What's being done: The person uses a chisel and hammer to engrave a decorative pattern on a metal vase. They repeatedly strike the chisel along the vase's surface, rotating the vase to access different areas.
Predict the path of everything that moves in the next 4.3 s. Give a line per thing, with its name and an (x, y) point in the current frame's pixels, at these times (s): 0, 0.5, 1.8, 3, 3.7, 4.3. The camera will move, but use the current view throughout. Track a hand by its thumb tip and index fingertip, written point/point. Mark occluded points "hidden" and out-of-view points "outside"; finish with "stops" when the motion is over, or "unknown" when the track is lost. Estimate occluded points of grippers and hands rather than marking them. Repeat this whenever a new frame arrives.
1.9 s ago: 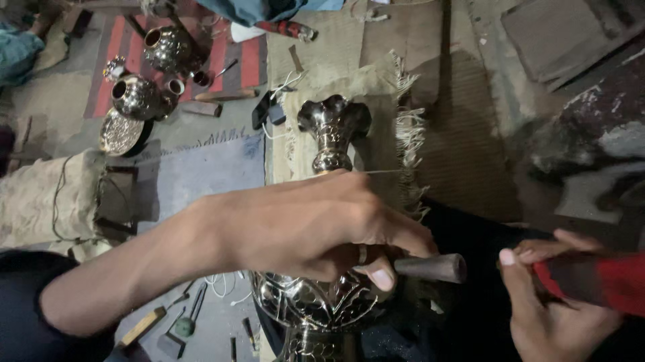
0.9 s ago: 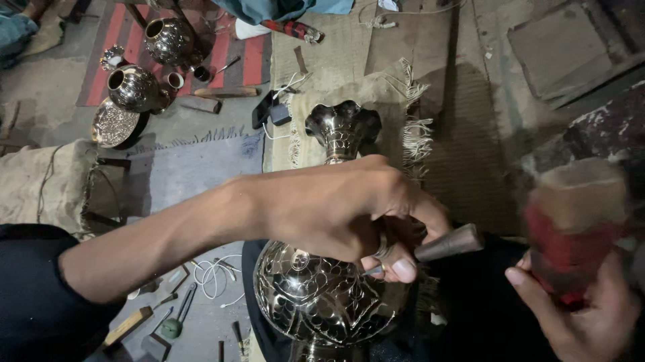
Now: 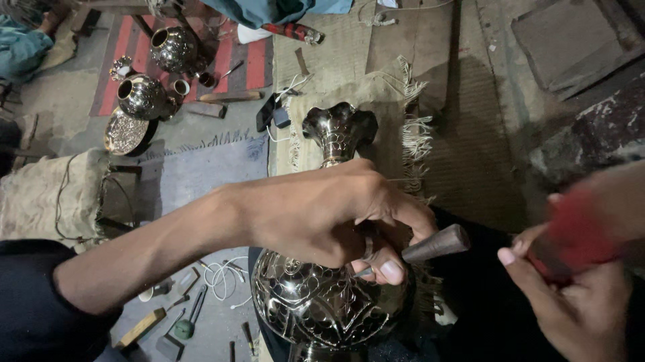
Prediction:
metal engraving chisel: (415, 253) (409, 253) (408, 256) (407, 255) (409, 252) (215, 95)
wooden mallet stick with red tape: (590, 226) (525, 246) (532, 259) (590, 250) (614, 266) (640, 267)
left hand: (395, 270)/(422, 249) (369, 266)/(410, 259) (373, 272)/(415, 269) (359, 261)/(418, 259) (356, 254)/(416, 259) (250, 142)/(250, 104)
right hand: (511, 256)/(528, 250) (506, 265)/(542, 248) (502, 270)/(537, 244) (521, 263)/(538, 260) (524, 269)/(555, 253) (572, 285)/(621, 264)

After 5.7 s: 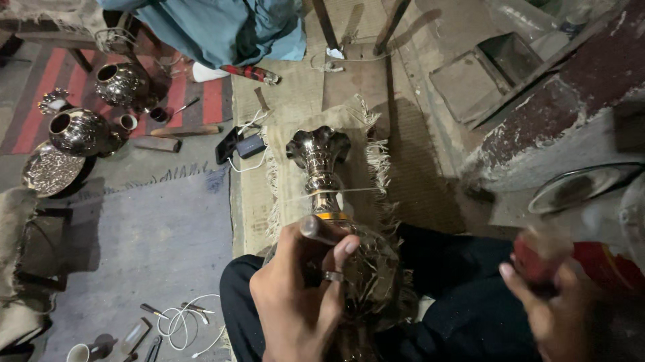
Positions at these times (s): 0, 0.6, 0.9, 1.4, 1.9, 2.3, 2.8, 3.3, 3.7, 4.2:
metal engraving chisel: (322, 232) (335, 228) (336, 229) (341, 233) (334, 233) (334, 232) (340, 240) (306, 267) (312, 246) (314, 256)
wooden mallet stick with red tape: (539, 256) (461, 123) (394, 152) (389, 163) (389, 132) (393, 108) (386, 180) (510, 69) (415, 123) (387, 143)
left hand: (352, 241)/(328, 228) (342, 243)/(334, 218) (345, 246)/(336, 222) (356, 245)/(339, 226) (351, 251)/(339, 246) (345, 261)/(333, 231) (357, 253)/(341, 235) (345, 263)/(322, 240) (343, 252)/(313, 231) (343, 259)/(308, 242)
right hand: (506, 270)/(523, 255) (506, 143)/(500, 68) (483, 143)/(411, 91) (464, 151)/(422, 114) (469, 157)/(416, 120) (488, 142)/(410, 102) (489, 157)/(433, 106) (498, 164)/(500, 74) (474, 150)/(446, 77) (424, 90)/(399, 65)

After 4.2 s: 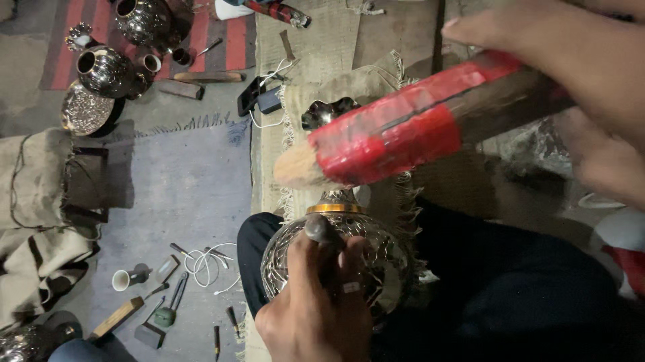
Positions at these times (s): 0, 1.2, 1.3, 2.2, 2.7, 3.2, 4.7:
metal engraving chisel: (322, 236) (332, 251) (331, 238) (339, 246) (339, 232) (347, 233) (358, 241)
wooden mallet stick with red tape: (418, 123) (378, 167) (363, 151) (382, 171) (403, 146) (413, 157) (479, 172)
left hand: (352, 242)/(317, 221) (354, 244)/(322, 229) (353, 251)/(326, 227) (361, 246)/(335, 225) (365, 246)/(339, 220) (369, 246)/(340, 222) (369, 263)/(352, 208)
right hand: (476, 59)/(450, 21) (480, 121)/(441, 89) (470, 130)/(418, 94) (474, 143)/(434, 103) (512, 152)/(497, 103) (523, 157)/(471, 105) (562, 192)/(537, 140)

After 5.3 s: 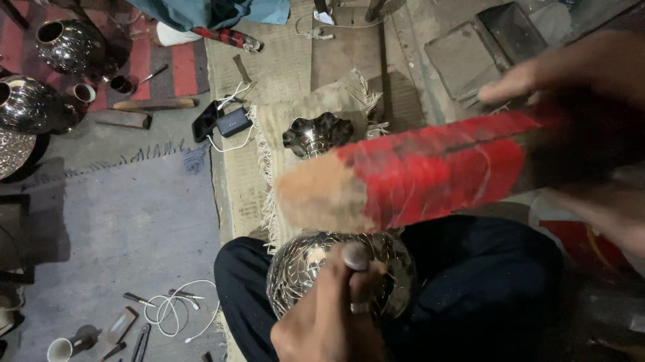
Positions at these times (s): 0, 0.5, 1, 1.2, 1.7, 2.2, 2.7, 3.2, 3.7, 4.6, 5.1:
metal engraving chisel: (355, 258) (353, 250) hidden hidden hidden (361, 249) (367, 246) (373, 243) (377, 242) stops
wooden mallet stick with red tape: (443, 171) (432, 166) (447, 170) (440, 189) (427, 198) (467, 159) (422, 201) (471, 141) (428, 194) (439, 178) (405, 201)
left hand: (359, 263)/(352, 243) (361, 257)/(351, 244) (366, 259)/(347, 241) (367, 256)/(359, 246) (364, 255)/(356, 234) (364, 261)/(364, 242) (365, 263)/(368, 245) (356, 280)/(367, 230) (369, 288)/(368, 240) (363, 295)/(375, 234) (360, 300)/(363, 218)
right hand: (507, 181)/(499, 97) (544, 178)/(487, 108) (562, 189)/(484, 117) (579, 191)/(495, 121) (520, 187)/(469, 136) (518, 188)/(484, 153) (513, 194)/(473, 158) (515, 196)/(469, 157) (517, 196)/(469, 162) (509, 193)/(459, 168) (509, 196)/(469, 171)

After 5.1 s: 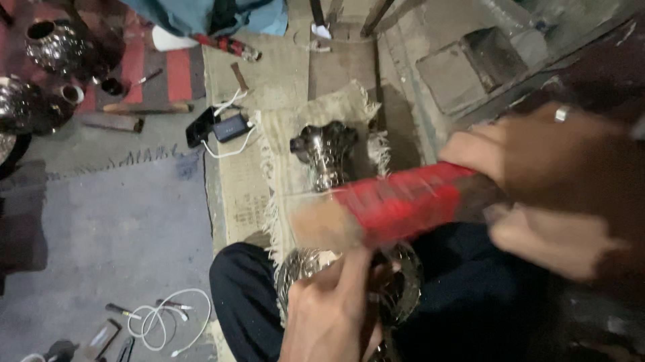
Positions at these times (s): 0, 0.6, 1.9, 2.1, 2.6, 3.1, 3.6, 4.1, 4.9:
metal engraving chisel: (380, 242) (376, 241) (372, 237) (371, 236) (360, 244) (353, 229) (105, 282) (166, 303) (211, 361)
wooden mallet stick with red tape: (403, 206) (457, 154) (399, 201) (457, 174) (443, 208) (449, 206) (480, 237) (408, 230) (413, 236)
left hand: (361, 303)/(367, 221) (356, 294)/(368, 227) (345, 304)/(360, 231) (345, 297)/(361, 234) (346, 292)/(360, 230) (336, 274)/(345, 224) (117, 275)/(109, 277) (183, 292)/(169, 294) (245, 320)/(223, 319)
right hand: (501, 201)/(463, 179) (495, 218)/(455, 179) (469, 169)/(458, 174) (480, 198)/(466, 176) (489, 211)/(475, 163) (510, 218)/(480, 166) (452, 248)/(466, 235) (399, 241)/(412, 218) (387, 313)/(396, 303)

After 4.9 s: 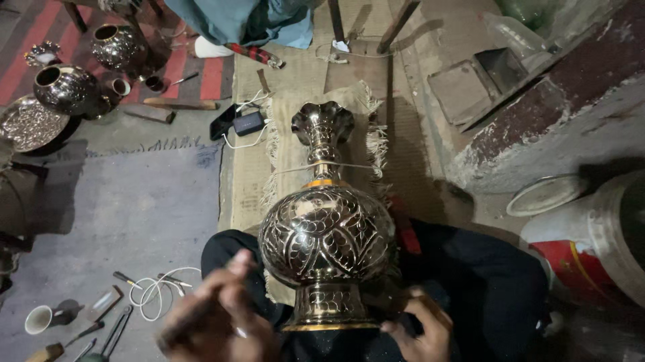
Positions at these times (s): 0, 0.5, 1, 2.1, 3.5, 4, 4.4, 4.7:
metal engraving chisel: (193, 316) (251, 326) (232, 297) (235, 293) (320, 283) (341, 253) hidden hidden
wooden mallet stick with red tape: (404, 227) (404, 227) (404, 227) (404, 227) (463, 217) (477, 221) (494, 225) (460, 198)
left hand: (231, 284)/(212, 280) (245, 302)/(259, 273) (252, 277)/(230, 277) (257, 276)/(237, 278) (335, 283)/(338, 259) (356, 263)/(355, 240) (347, 274)/(355, 237) (343, 273)/(354, 254)
right hand: (379, 319)/(391, 310) (364, 322)/(368, 318) (381, 309)/(389, 306) (382, 311)/(398, 305) (465, 219)/(473, 208) (541, 226)/(569, 195) (479, 225)/(495, 186) (542, 217)/(535, 171)

